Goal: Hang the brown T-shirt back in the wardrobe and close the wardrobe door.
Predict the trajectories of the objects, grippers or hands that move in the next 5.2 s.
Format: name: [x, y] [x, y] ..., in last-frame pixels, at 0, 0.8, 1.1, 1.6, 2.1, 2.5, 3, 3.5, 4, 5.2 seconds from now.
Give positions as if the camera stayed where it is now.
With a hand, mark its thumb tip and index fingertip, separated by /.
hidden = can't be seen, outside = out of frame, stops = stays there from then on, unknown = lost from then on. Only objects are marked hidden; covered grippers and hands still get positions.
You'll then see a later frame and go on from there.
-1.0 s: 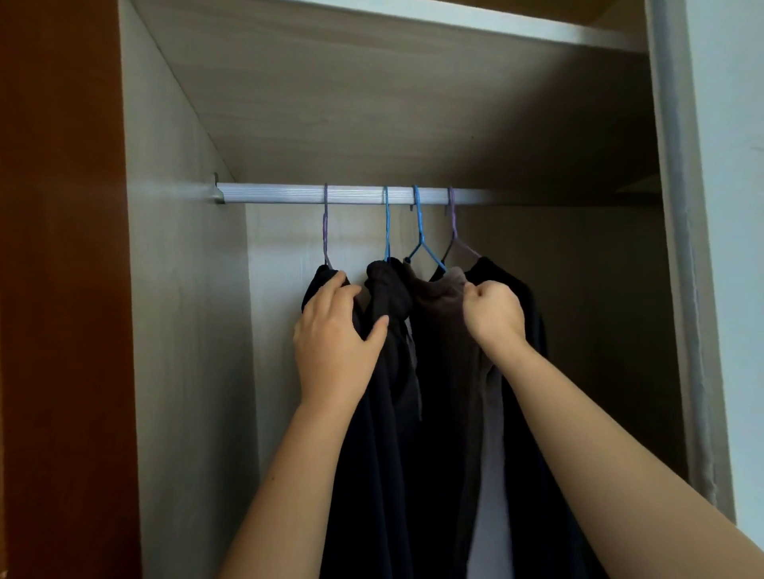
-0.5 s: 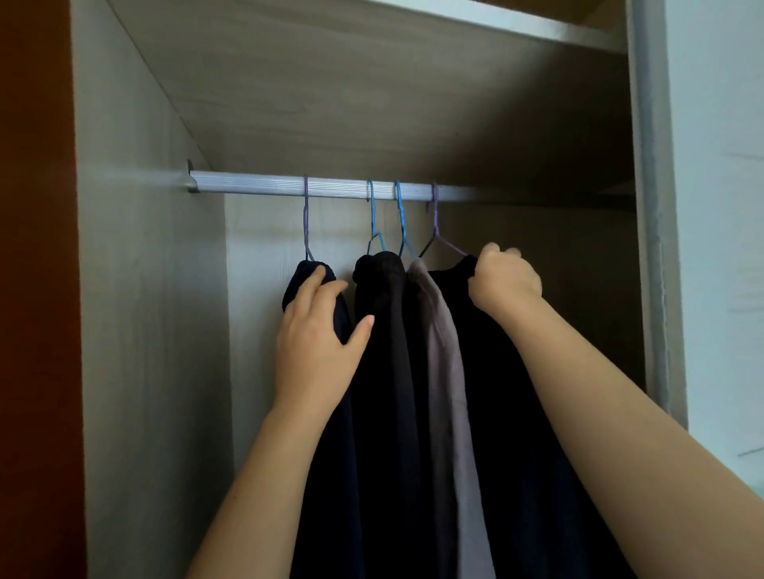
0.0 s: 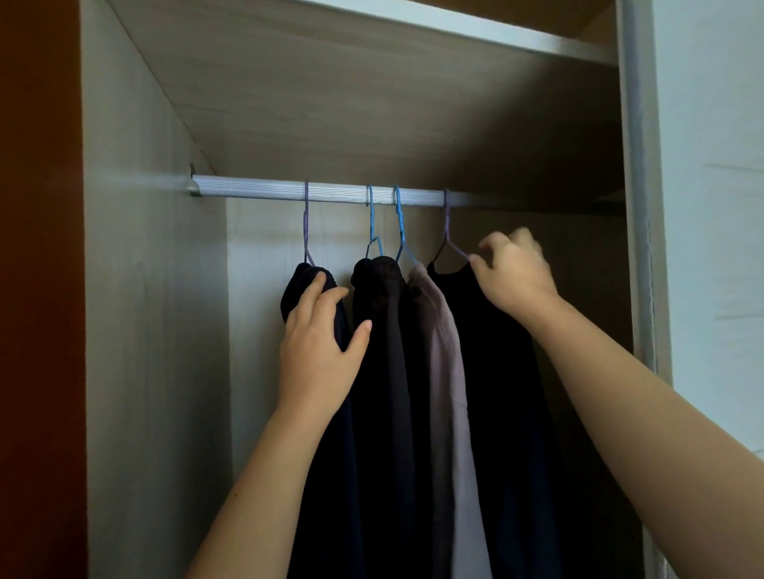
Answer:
brown T-shirt on blue hanger: [446, 412] [477, 422] [480, 426] [480, 426] [486, 417] [459, 415] [460, 416] [459, 413] [439, 464] [439, 464]
black shirt on purple hanger: [504, 412] [503, 338] stops
left hand: [366, 319]/[347, 284] [351, 315]/[344, 273] [344, 305]/[337, 270] [329, 300]/[328, 273] [334, 301]/[333, 274] [339, 306]/[338, 279] [334, 305]/[334, 278] [346, 295]/[343, 268] [339, 319]/[315, 288] [361, 325]/[339, 290]
right hand: [471, 254]/[482, 247] [474, 277]/[475, 298] [399, 248]/[426, 268] [384, 274]/[396, 292] [478, 283]/[483, 281] [456, 272]/[457, 289] [458, 278]/[455, 290] [457, 281]/[457, 284] [307, 270]/[324, 283] [335, 278]/[344, 283]

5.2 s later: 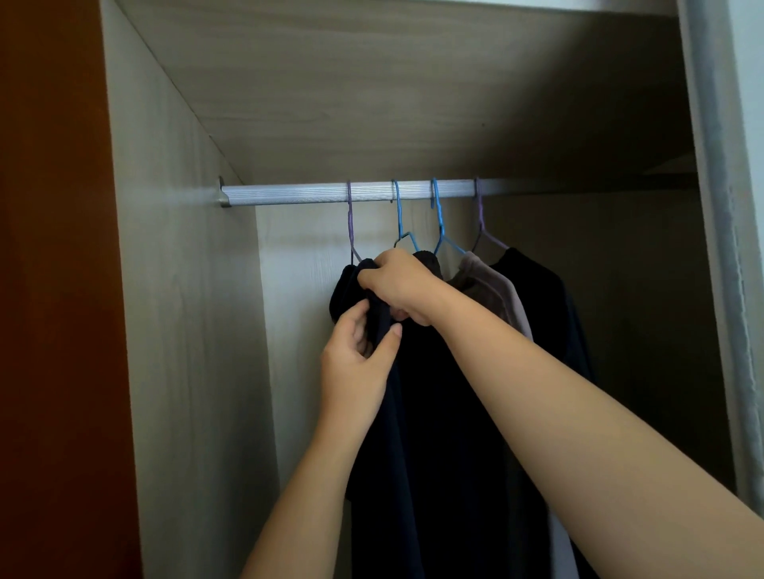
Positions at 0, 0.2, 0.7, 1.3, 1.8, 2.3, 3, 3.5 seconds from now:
white sliding wardrobe door: [740, 263] [740, 263] [740, 263] [740, 263] outside outside outside outside
left hand: [397, 325]/[372, 289] [399, 329]/[373, 293] [396, 463]/[360, 398] outside outside outside outside outside
right hand: [366, 277]/[376, 282] [362, 272]/[368, 290] [499, 409]/[475, 383] outside outside outside outside outside

